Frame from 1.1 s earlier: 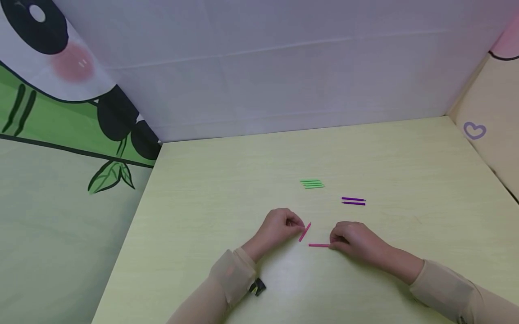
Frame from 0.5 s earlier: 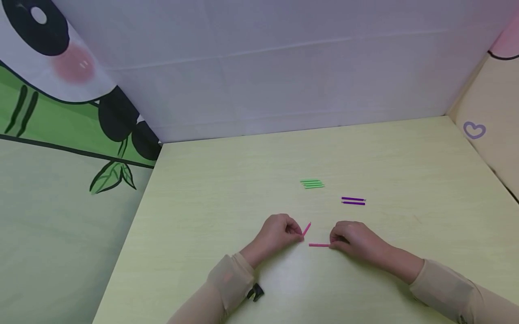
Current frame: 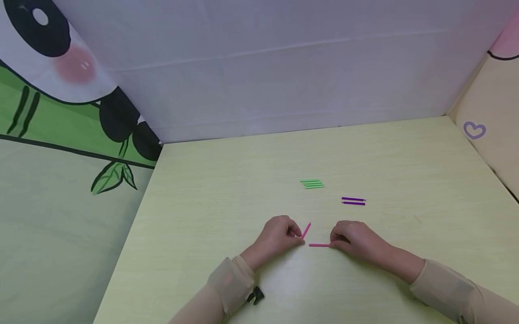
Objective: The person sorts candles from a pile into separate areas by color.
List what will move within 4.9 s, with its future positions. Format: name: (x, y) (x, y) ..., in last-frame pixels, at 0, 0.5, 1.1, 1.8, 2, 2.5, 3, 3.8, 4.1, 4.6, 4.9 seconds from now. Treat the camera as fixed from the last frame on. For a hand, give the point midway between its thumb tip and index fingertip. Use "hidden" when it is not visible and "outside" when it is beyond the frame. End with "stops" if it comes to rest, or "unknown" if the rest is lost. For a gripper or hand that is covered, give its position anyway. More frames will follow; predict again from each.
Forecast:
pink candle: (306, 231) (306, 232) (307, 233) (310, 235) (310, 235) (311, 235) (316, 241) (320, 245) stops
left hand: (294, 239) (294, 241) (294, 240) (293, 238) (293, 237) (294, 238) (297, 241) (300, 246) stops

